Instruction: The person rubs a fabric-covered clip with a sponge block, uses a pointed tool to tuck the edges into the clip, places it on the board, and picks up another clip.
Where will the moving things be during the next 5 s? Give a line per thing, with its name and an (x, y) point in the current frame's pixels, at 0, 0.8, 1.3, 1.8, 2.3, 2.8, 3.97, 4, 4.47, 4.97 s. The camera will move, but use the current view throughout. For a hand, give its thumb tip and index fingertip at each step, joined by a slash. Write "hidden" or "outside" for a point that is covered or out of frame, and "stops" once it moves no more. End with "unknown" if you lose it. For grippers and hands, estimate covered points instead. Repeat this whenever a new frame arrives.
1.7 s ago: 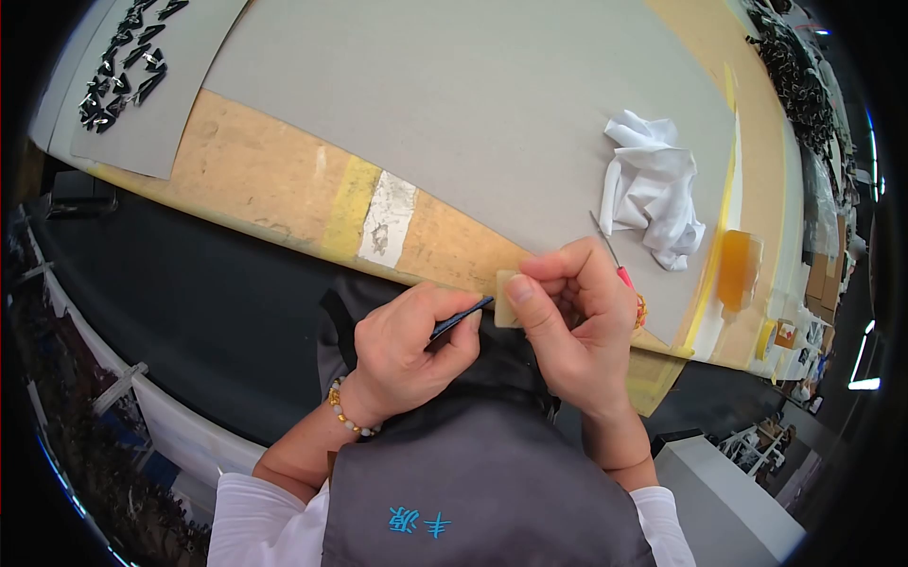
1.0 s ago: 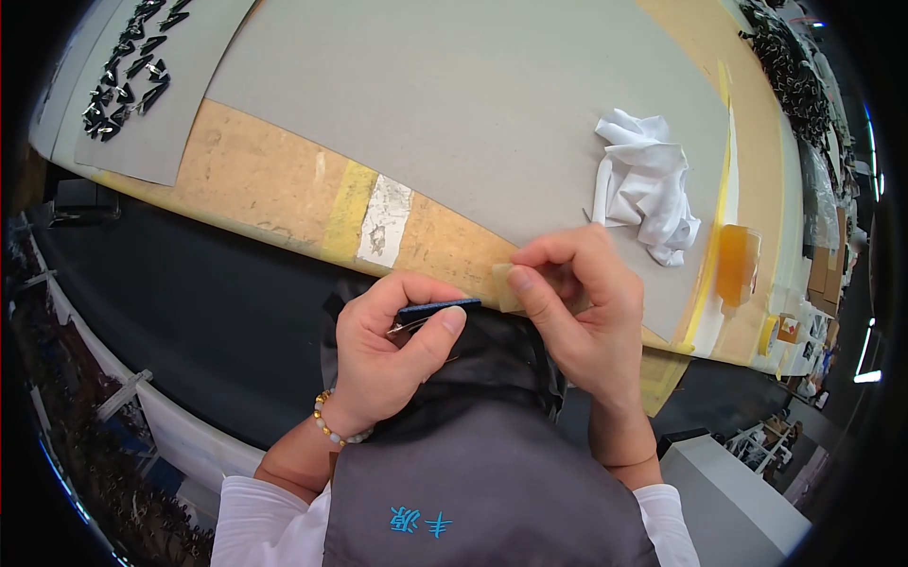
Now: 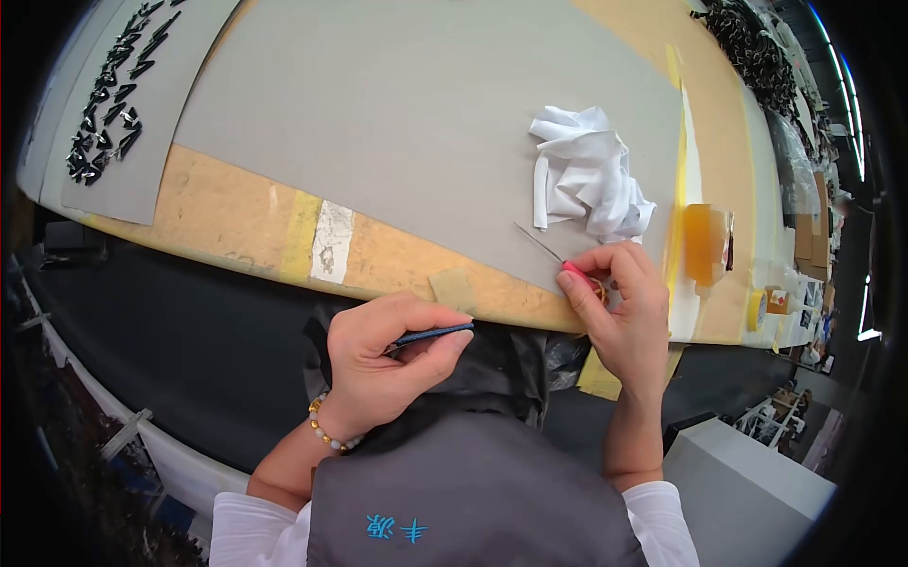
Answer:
pink-handled awl: (567, 265) (557, 326) (552, 325) (548, 325) (542, 326) (546, 325) (545, 318) (545, 318) (547, 327) (546, 328)
right hand: (572, 282)/(588, 269) (549, 332)/(556, 319) (541, 325)/(552, 323) (534, 328)/(546, 324) (526, 325)/(539, 323) (531, 330)/(543, 317) (531, 324)/(545, 309) (532, 324)/(545, 309) (536, 329)/(540, 316) (529, 330)/(542, 325)

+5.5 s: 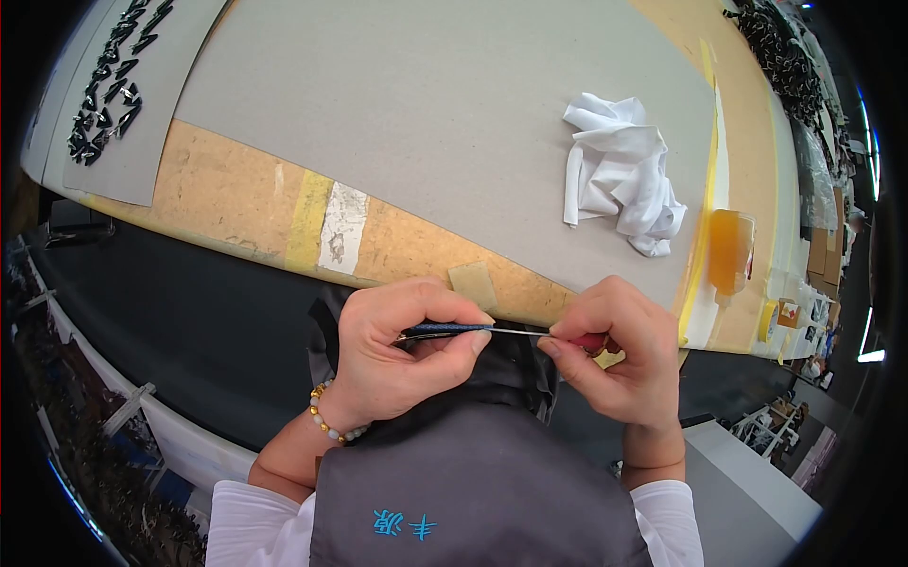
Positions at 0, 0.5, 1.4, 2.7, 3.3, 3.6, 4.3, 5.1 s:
right hand: (552, 341)/(568, 334) (550, 345)/(568, 336) (549, 333)/(575, 318) (554, 336)/(573, 314) (548, 340)/(573, 329) (545, 329)/(568, 315) (529, 332)/(550, 324) (535, 335)/(563, 322)

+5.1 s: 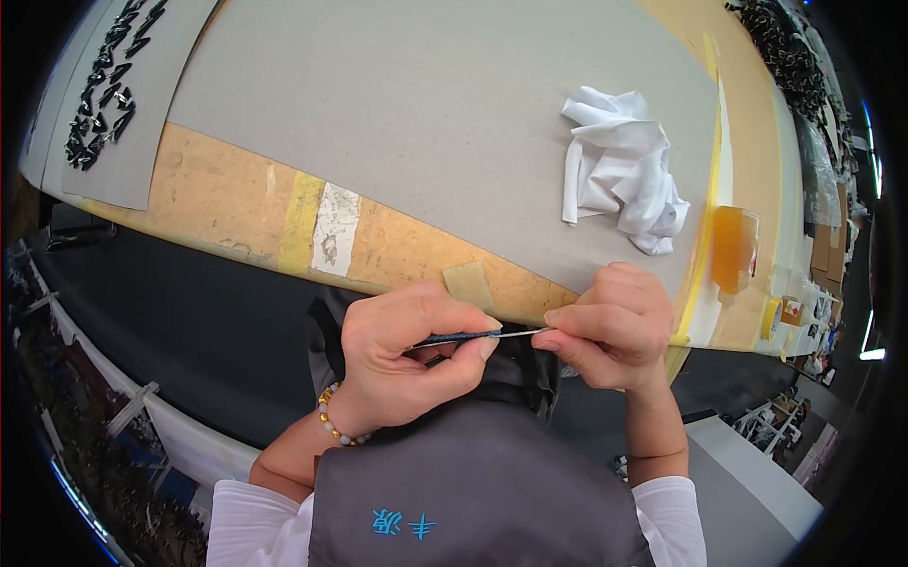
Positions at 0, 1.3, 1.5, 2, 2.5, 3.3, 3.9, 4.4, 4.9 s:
dark blue fabric-covered clip: (454, 339) (452, 333) (454, 332) (451, 332) (447, 335) (443, 331) (435, 332) (435, 328) (430, 322)
left hand: (481, 340)/(486, 326) (473, 330)/(479, 314) (473, 332)/(480, 317) (474, 332)/(480, 315) (475, 334)/(481, 320) (472, 332)/(477, 319) (465, 334)/(469, 321) (468, 332)/(473, 316) (468, 328)/(468, 309)
right hand: (531, 338)/(561, 325) (548, 341)/(579, 335) (541, 337)/(568, 332) (536, 326)/(567, 327) (539, 325)/(564, 331) (532, 325)/(566, 326) (528, 314)/(558, 321) stops

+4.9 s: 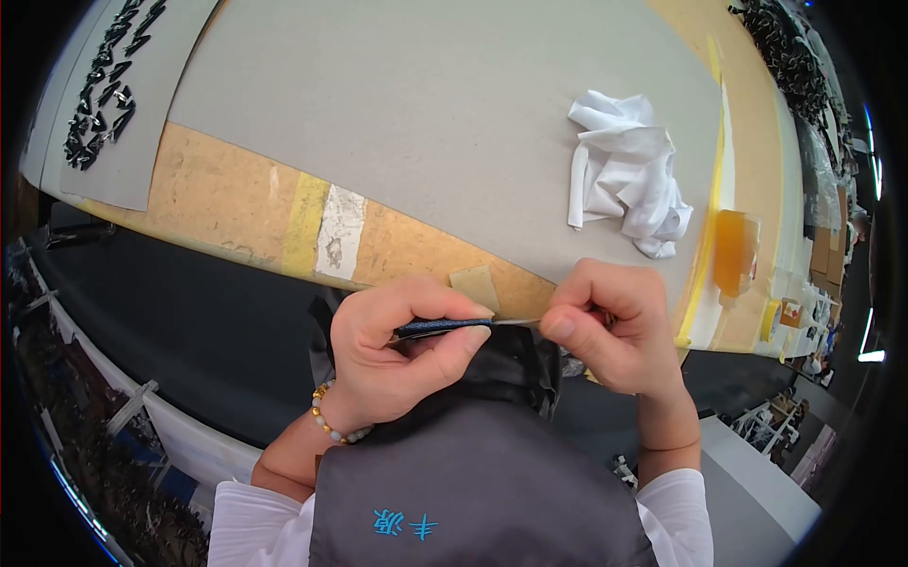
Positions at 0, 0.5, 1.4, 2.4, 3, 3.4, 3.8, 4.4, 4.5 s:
dark blue fabric-covered clip: (438, 327) (449, 339) (491, 376) (482, 392) (456, 375) (456, 376) (455, 376) (454, 385) (454, 385)
pink-handled awl: (559, 320) (531, 305) (539, 329) (559, 353) (581, 363) (575, 371) (570, 372) (560, 370) (560, 370)
left hand: (476, 333)/(477, 314) (468, 349)/(464, 332) (487, 392)/(486, 383) (487, 394)/(478, 394) (487, 376)/(485, 359) (481, 378)/(486, 363) (481, 378)/(485, 366) (482, 387)/(489, 377) (482, 387)/(489, 377)
right hand: (536, 324)/(562, 328) (497, 335)/(513, 333) (518, 353)/(509, 350) (529, 355)/(514, 364) (559, 369)/(570, 357) (562, 377)/(565, 370) (560, 376)/(558, 370) (561, 378)/(566, 365) (559, 377)/(566, 364)

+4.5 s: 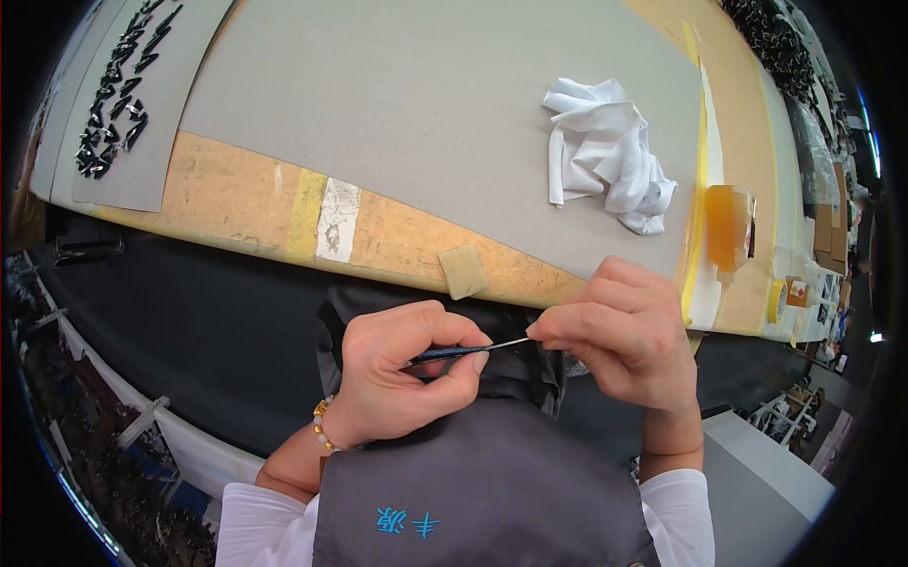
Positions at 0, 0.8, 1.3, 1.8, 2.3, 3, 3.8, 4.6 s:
pink-handled awl: (548, 335) (567, 338) (565, 339) (569, 337) (565, 345) (554, 345) (558, 348) (554, 339)
right hand: (548, 343)/(553, 328) (538, 347)/(563, 332) (536, 347)/(562, 337) (536, 344)/(561, 332) (534, 348)/(564, 337) (531, 346)/(555, 334) (532, 351)/(548, 341) (541, 344)/(549, 328)

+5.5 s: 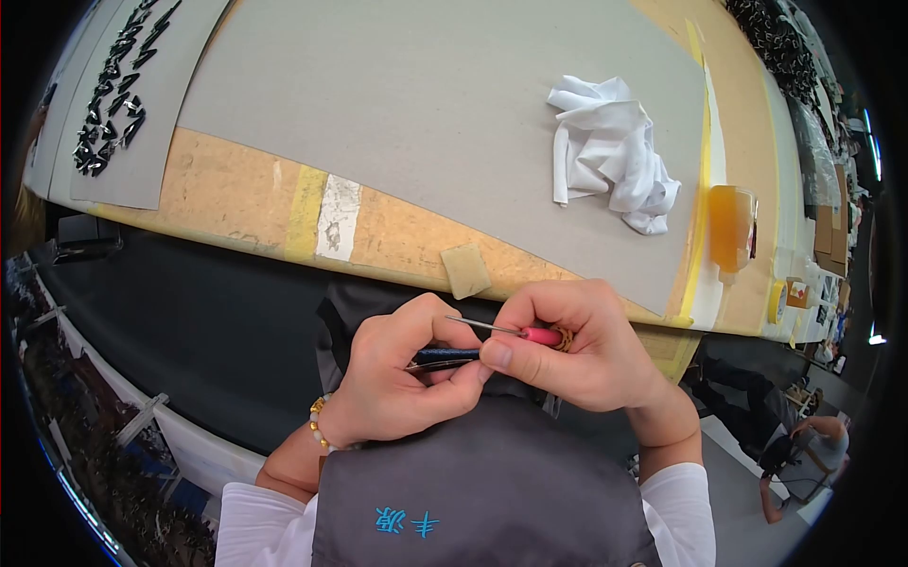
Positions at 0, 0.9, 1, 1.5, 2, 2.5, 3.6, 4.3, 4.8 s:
dark blue fabric-covered clip: (445, 357) (504, 312) (506, 311) (513, 329) (516, 331) (525, 301) (526, 307) (514, 315) (517, 332)
pink-handled awl: (522, 333) (564, 277) (566, 276) (567, 291) (570, 293) (577, 247) (587, 262) (567, 289) (578, 292)
left hand: (485, 363)/(469, 349) (513, 331)/(539, 353) (513, 328)/(539, 356) (522, 348)/(512, 338) (520, 351)/(505, 343) (527, 325)/(543, 359) (517, 329)/(532, 383) (514, 331)/(525, 375) (517, 350)/(521, 382)
right hand: (493, 352)/(503, 351) (544, 285)/(523, 296) (546, 285)/(524, 295) (545, 311)/(524, 301) (544, 319)/(531, 306) (558, 262)/(542, 267) (567, 277)/(541, 274) (546, 302)/(530, 312) (549, 307)/(535, 317)

